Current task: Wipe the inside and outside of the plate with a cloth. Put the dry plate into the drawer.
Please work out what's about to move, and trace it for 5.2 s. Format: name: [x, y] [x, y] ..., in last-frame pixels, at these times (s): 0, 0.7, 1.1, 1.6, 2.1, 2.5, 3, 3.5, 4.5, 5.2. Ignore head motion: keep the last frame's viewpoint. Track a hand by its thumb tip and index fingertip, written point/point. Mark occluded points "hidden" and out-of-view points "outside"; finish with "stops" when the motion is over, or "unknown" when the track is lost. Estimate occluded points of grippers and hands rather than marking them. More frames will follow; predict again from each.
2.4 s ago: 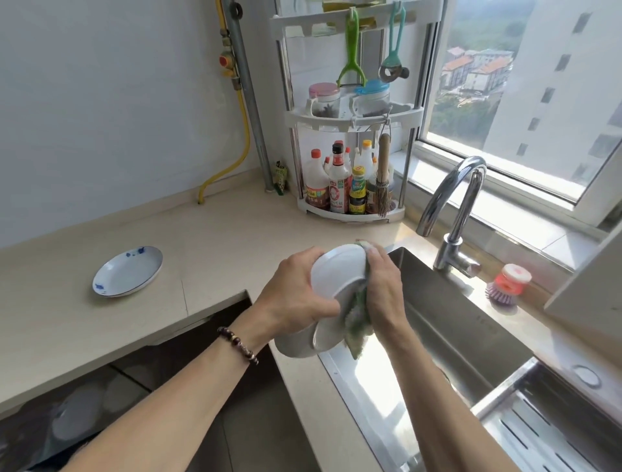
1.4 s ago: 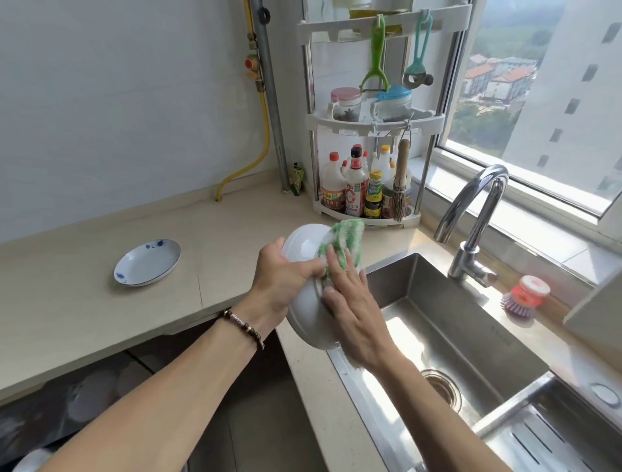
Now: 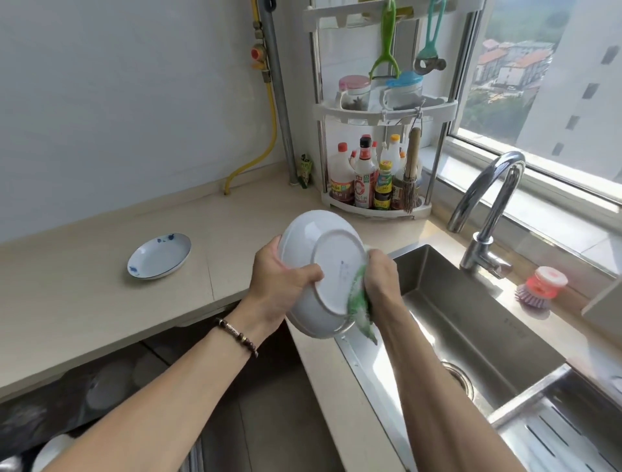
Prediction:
white plate with red flowers: [323, 273] [279, 303] [222, 321] [79, 382] outside outside outside outside outside outside
green and white cloth: [361, 304] [309, 286] [271, 303] [195, 381] outside outside outside outside outside [99, 398]
left hand: [323, 272]/[311, 241] [298, 299]/[292, 272] [247, 321]/[234, 298] [86, 424]/[104, 398] outside outside outside outside outside [43, 388]/[54, 378]
right hand: [370, 255]/[358, 265] [310, 232]/[288, 238] [261, 242]/[240, 246] [180, 351]/[172, 349] [75, 440]/[61, 450] outside outside outside outside [77, 354]/[106, 360]

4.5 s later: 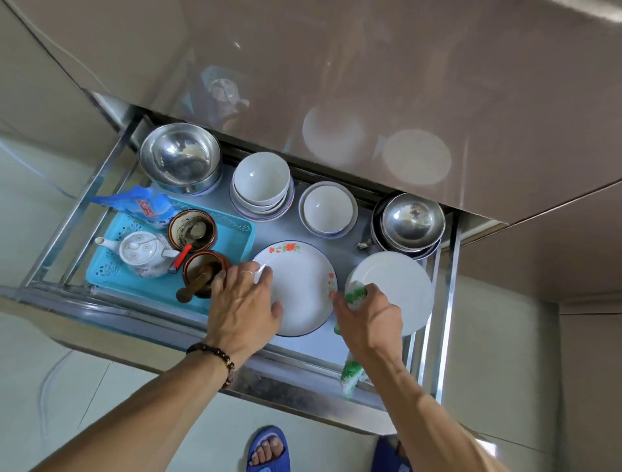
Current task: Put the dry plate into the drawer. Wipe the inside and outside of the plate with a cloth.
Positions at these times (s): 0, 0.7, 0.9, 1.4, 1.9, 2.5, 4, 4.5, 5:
green and white cloth: [352, 341] outside hidden outside outside hidden hidden hidden hidden
left hand: [275, 304]/[262, 276] outside unknown
right hand: [337, 286]/[354, 300] outside unknown

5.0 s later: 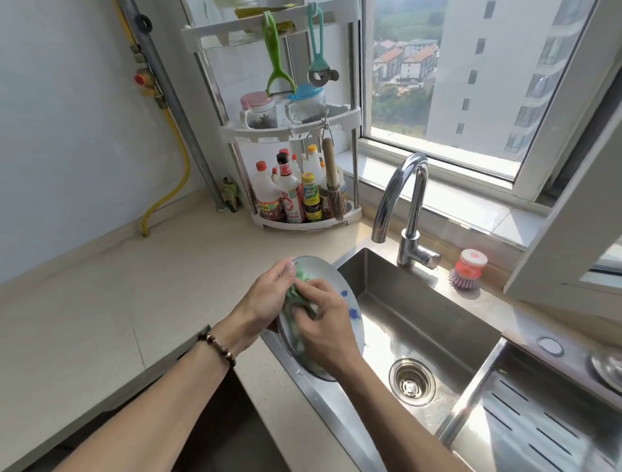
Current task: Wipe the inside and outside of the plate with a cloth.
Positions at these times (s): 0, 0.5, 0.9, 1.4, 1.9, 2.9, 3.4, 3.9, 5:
white plate with blue flowers: [321, 317] [307, 288] [303, 281] [300, 285] [316, 297] [296, 284] [304, 294] [315, 303] [309, 303]
green and white cloth: [297, 294] [309, 311] [318, 308] [301, 311] [303, 282] [326, 300] [339, 279] [296, 269] [352, 349]
left hand: [293, 263]/[308, 262] [276, 243]/[281, 236] [265, 244]/[268, 236] [261, 247]/[269, 249] [279, 245]/[292, 247] [257, 241]/[270, 240] [264, 249]/[281, 245] [271, 262]/[292, 263] [295, 340]/[312, 326]
right hand: [296, 304]/[283, 282] [328, 326]/[300, 313] [332, 338]/[313, 294] [318, 337]/[290, 305] [303, 306]/[294, 267] [330, 316]/[308, 294] [346, 305]/[327, 274] [298, 293]/[281, 256] [344, 323]/[338, 312]

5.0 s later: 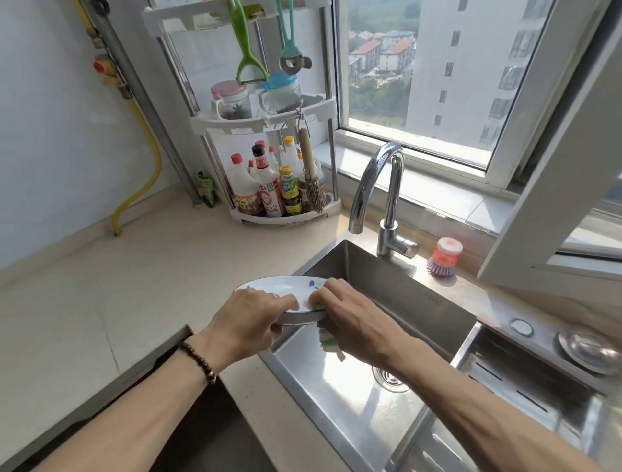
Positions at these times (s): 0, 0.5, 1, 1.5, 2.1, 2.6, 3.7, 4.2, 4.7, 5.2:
white plate with blue flowers: [287, 296] [294, 315] [283, 314] [288, 299] [279, 313] [263, 301] [273, 302] [268, 315] [267, 296] [269, 305]
green and white cloth: [330, 341] [319, 295] [306, 296] [315, 307] [320, 310] [284, 278] [320, 309] [297, 300] [288, 299] [322, 287]
left hand: [274, 335]/[290, 319] [313, 316]/[302, 283] [304, 311]/[291, 287] [307, 303]/[298, 270] [292, 314]/[298, 273] [281, 302]/[275, 271] [272, 319]/[270, 263] [288, 315]/[284, 285] [283, 298]/[270, 277] [274, 318]/[264, 271]
right hand: [323, 315]/[316, 304] [324, 251]/[315, 235] [299, 273]/[292, 247] [324, 242]/[304, 240] [315, 241]/[320, 273] [282, 255]/[281, 230] [324, 253]/[312, 274] [296, 250]/[274, 254] [288, 252]/[289, 232] [298, 231]/[293, 263]

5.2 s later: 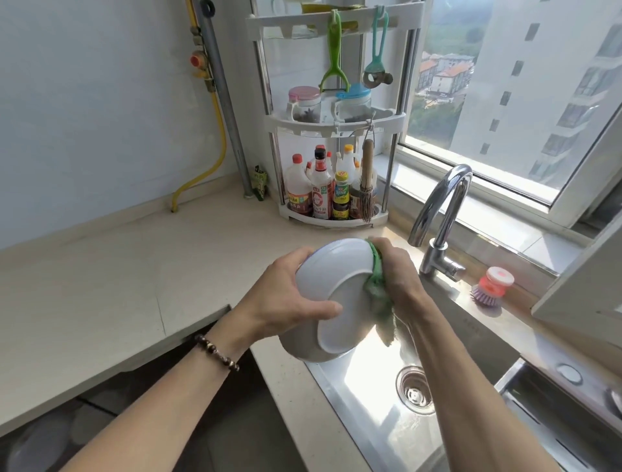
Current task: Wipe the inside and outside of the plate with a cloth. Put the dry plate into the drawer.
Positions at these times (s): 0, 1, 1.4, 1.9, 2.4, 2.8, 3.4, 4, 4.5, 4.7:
white plate with blue flowers: [330, 299] [326, 292] [339, 293] [308, 318] [317, 298] [298, 309] [166, 309] outside outside outside
green and white cloth: [379, 292] [350, 296] [373, 300] [326, 278] [341, 301] [310, 285] [191, 362] outside outside outside
left hand: [342, 310]/[334, 266] [340, 303]/[332, 270] [346, 307]/[343, 269] [333, 316]/[338, 286] [336, 299]/[330, 265] [302, 297]/[295, 271] [173, 306]/[152, 292] outside outside outside
right hand: [365, 235]/[354, 265] [364, 243]/[342, 239] [378, 251]/[357, 265] [325, 261]/[317, 251] [350, 256]/[337, 243] [307, 294]/[307, 254] [177, 350]/[191, 303] outside outside outside

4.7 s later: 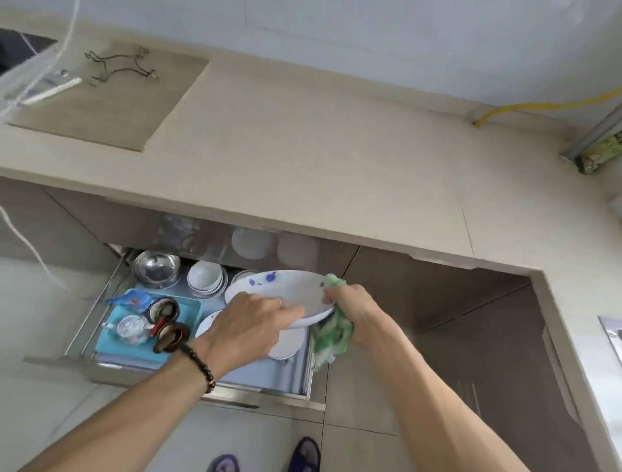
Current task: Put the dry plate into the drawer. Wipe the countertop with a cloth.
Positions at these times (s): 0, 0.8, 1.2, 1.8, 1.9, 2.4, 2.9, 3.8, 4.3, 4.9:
white plate with blue flowers: [282, 296] [213, 335] [216, 337] [220, 339] [219, 338] [219, 338] [219, 338] hidden hidden hidden
green and white cloth: [332, 329] [248, 374] [246, 364] [247, 363] [246, 358] [221, 381] [236, 345] [348, 302] [547, 291] outside
pull-out dish drawer: [199, 331] [199, 331] [199, 331] [199, 331] [199, 331] [198, 328] [209, 308] [228, 285] [228, 285] hidden
left hand: [259, 341]/[285, 324] [193, 351]/[191, 334] [197, 351]/[194, 333] [203, 353]/[195, 338] [202, 353]/[193, 340] [185, 410]/[191, 389] [196, 368]/[194, 351] [318, 289]/[332, 283] [526, 291]/[541, 302] outside
right hand: [317, 300]/[321, 302] [241, 348]/[251, 349] [237, 350]/[251, 355] [240, 355]/[247, 360] [232, 355]/[246, 358] [217, 396]/[227, 377] [226, 355]/[241, 341] [350, 306]/[357, 300] [566, 280]/[561, 266] outside

